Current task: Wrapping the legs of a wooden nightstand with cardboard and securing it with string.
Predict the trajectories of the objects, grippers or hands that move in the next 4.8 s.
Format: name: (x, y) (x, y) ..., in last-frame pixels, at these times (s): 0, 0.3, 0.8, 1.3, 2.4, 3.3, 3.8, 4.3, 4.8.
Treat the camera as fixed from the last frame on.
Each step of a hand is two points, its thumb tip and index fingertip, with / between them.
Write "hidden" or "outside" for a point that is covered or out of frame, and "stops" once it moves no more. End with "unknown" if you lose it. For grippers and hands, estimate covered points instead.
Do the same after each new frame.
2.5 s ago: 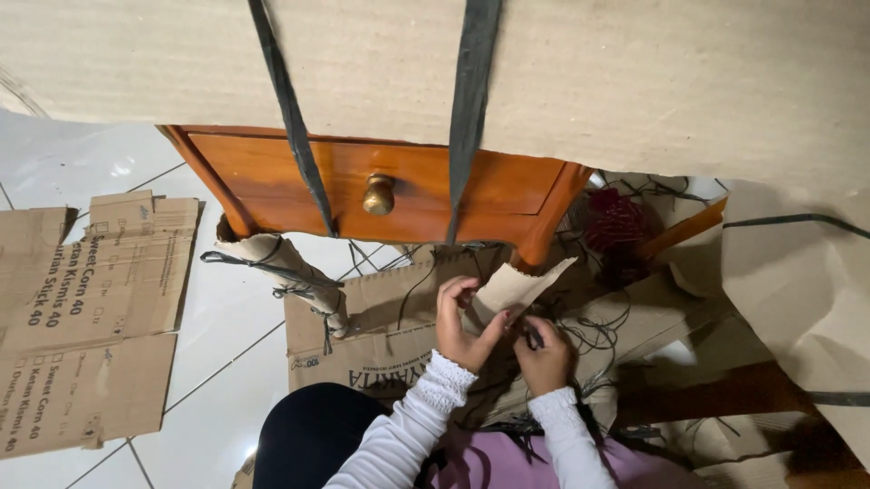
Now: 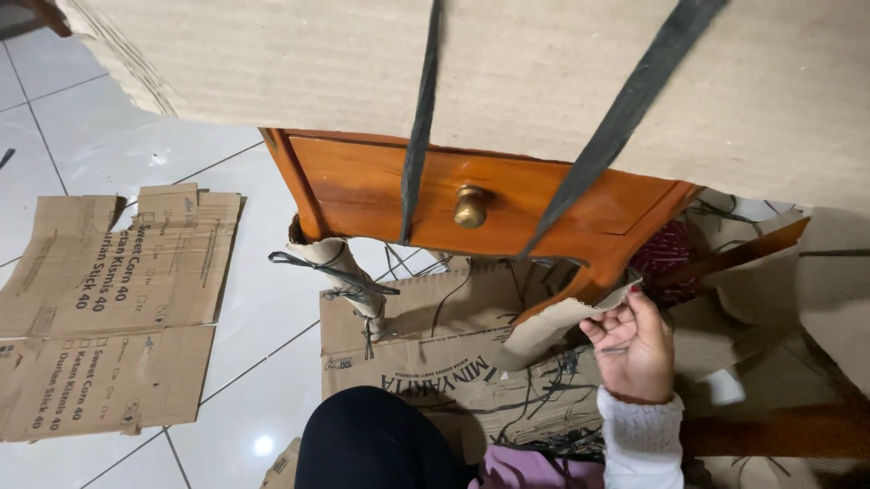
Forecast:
brown cardboard piece: (560, 323) (562, 315) (559, 300) (576, 296) (586, 290) stops
short black string: (616, 349) (616, 351) (627, 323) (506, 299) (603, 319) (566, 297) (567, 309) (573, 303) (566, 311)
left hand: outside (551, 375)/(534, 364) (555, 301)/(541, 257) (558, 292)/(548, 284) (571, 309)/(583, 320) (578, 305)/(579, 304) (565, 308)/(572, 284) (572, 318)/(574, 311) (557, 316)/(560, 317)
right hand: (633, 289)/(621, 301) (631, 294)/(619, 309) (614, 282)/(613, 297) (614, 315)/(603, 316) (586, 342)/(583, 334) (579, 297)/(579, 309) (590, 308)/(580, 304) (587, 327)/(581, 318) (581, 324)/(587, 327)

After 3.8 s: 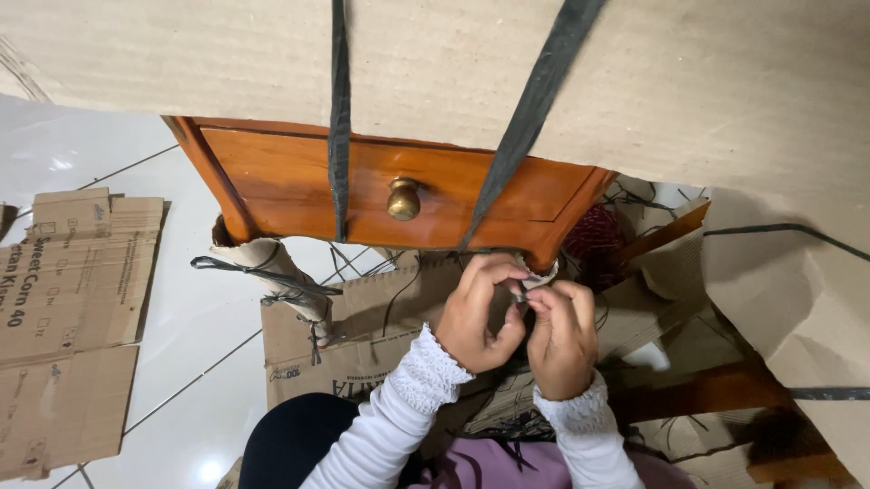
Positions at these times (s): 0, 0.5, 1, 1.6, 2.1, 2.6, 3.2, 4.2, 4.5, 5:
short black string: (521, 296) (526, 290) (520, 298) (518, 288) (512, 307) (567, 284) (549, 298) (545, 312) (541, 292) (543, 292)
left hand: (518, 295)/(524, 271) (525, 305)/(526, 298) (511, 305)/(513, 305) (510, 291)/(515, 296) (535, 309)/(535, 298) (552, 291)/(543, 299) (550, 302)/(549, 293) (532, 312)/(544, 285) (530, 305)/(525, 273) (532, 295)/(530, 263)
right hand: (541, 294)/(532, 291) (539, 312)/(533, 305) (533, 310)/(540, 313) (561, 279)/(564, 283) (552, 278)/(552, 277) (553, 296)/(557, 304) (560, 290)/(565, 295) (554, 304)/(542, 344) (547, 298)/(533, 295) (551, 292)/(536, 295)

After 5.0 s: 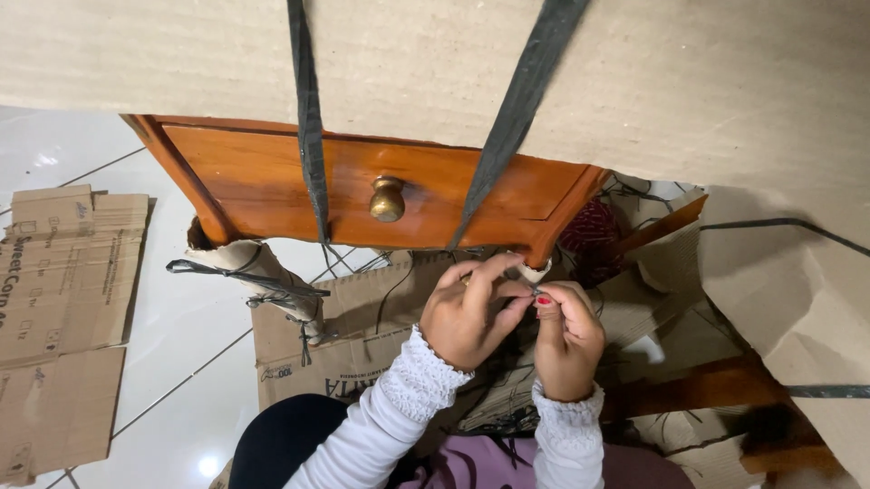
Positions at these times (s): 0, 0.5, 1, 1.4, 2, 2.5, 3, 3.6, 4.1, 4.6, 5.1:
thin black string: hidden hidden hidden hidden hidden hidden hidden hidden hidden (497, 365) (551, 335)
left hand: (525, 293)/(522, 261) (523, 291)/(524, 261) (519, 297)/(519, 264) (521, 300)/(519, 291) (502, 286)/(501, 291) (453, 375)/(455, 347) (487, 474)/(499, 452) (519, 455)/(494, 472) (463, 415)/(463, 404) (482, 364)/(474, 368) (474, 339)/(469, 352)
right hand: (544, 289)/(529, 292) (545, 295)/(533, 292) (548, 301)/(535, 297) (543, 306)/(536, 297) (548, 289)/(544, 283) (549, 372)/(547, 358) (502, 375)/(497, 369) (500, 394)/(478, 386) (473, 398)/(473, 386) (516, 371)/(511, 365) (628, 342)/(625, 333)

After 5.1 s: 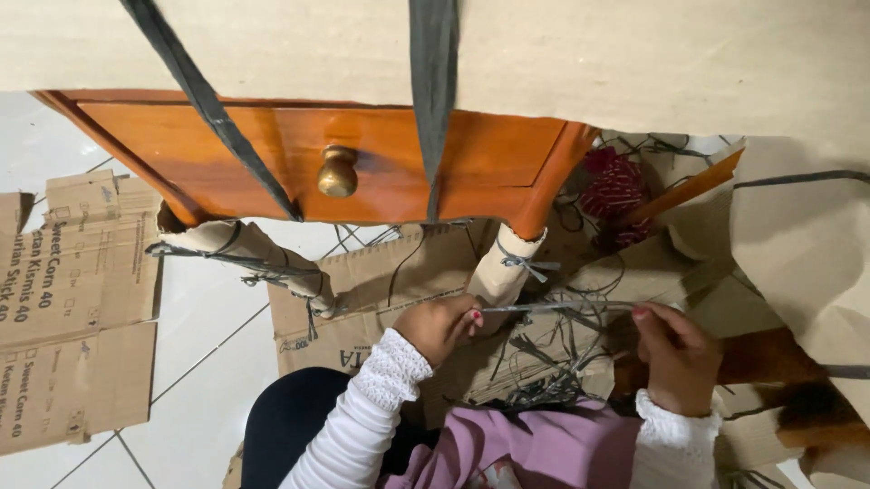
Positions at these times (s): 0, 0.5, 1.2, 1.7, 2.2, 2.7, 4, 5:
thin black string: (557, 307) (558, 262) (544, 286) (494, 328) (506, 354) (559, 354) (501, 331) (533, 354)
left hand: (476, 312)/(472, 325) (454, 276)/(448, 244) (431, 290)/(439, 285) (488, 324)/(502, 329) (492, 343)/(502, 344) (480, 331)/(502, 342) (480, 326)/(485, 327) (490, 338)/(496, 335)
right hand: (641, 314)/(639, 305) (578, 271)/(578, 263) (559, 288)/(555, 282) (501, 348)/(500, 341) (515, 379)/(512, 381) (622, 375)/(631, 367) (526, 339)/(556, 343) (621, 423)/(639, 384)

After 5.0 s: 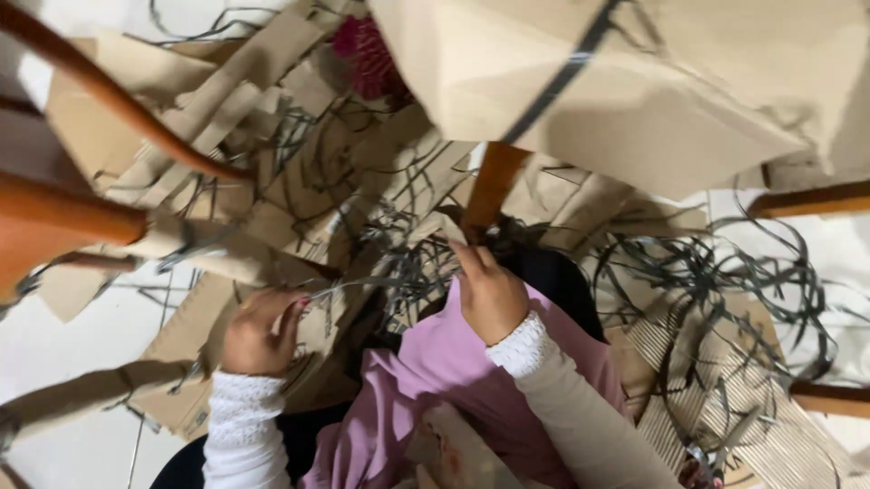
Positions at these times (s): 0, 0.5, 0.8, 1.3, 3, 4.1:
thin black string: (356, 283) (330, 264) (335, 261) hidden hidden hidden
long black string: hidden hidden hidden (674, 356) (498, 293) (328, 265)
black-handled scissors: (714, 455) (714, 455) (714, 455) (737, 455) hidden (441, 361)
left hand: (305, 302)/(307, 295) (283, 290)/(284, 282) (303, 285)/(301, 277) (508, 355)/(533, 324) (423, 427)/(441, 381) (252, 335)/(289, 308)
right hand: (461, 280)/(449, 241) (512, 331)/(488, 306) (616, 372)/(615, 351) (681, 462)/(668, 477) unknown

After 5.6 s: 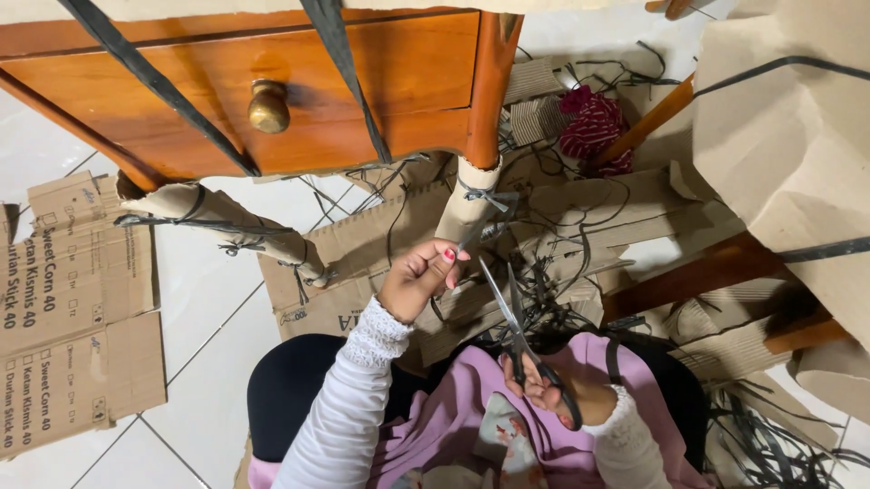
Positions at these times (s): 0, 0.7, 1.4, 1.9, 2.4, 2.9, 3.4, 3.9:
long black string: (466, 244) (513, 291) (546, 303) (530, 316) (519, 309) (522, 305) (507, 308) (500, 264)
black-handled scissors: (519, 340) (533, 323) (536, 348) (544, 347) (538, 343) (563, 307) (549, 299) (549, 299)
left hand: (452, 256)/(468, 258) (497, 296)/(499, 294) (513, 321)/(532, 301) (522, 322)/(527, 337) (511, 318)/(512, 325) (509, 305)/(522, 306) (501, 282)/(534, 289) (452, 254)/(481, 248)
right hand: (543, 375)/(504, 354) (558, 374)/(535, 377) (590, 394)/(533, 404) (598, 393)/(538, 407) (583, 384)/(550, 402) (550, 329)/(551, 358) (505, 325)/(503, 310) (546, 272)/(539, 275)

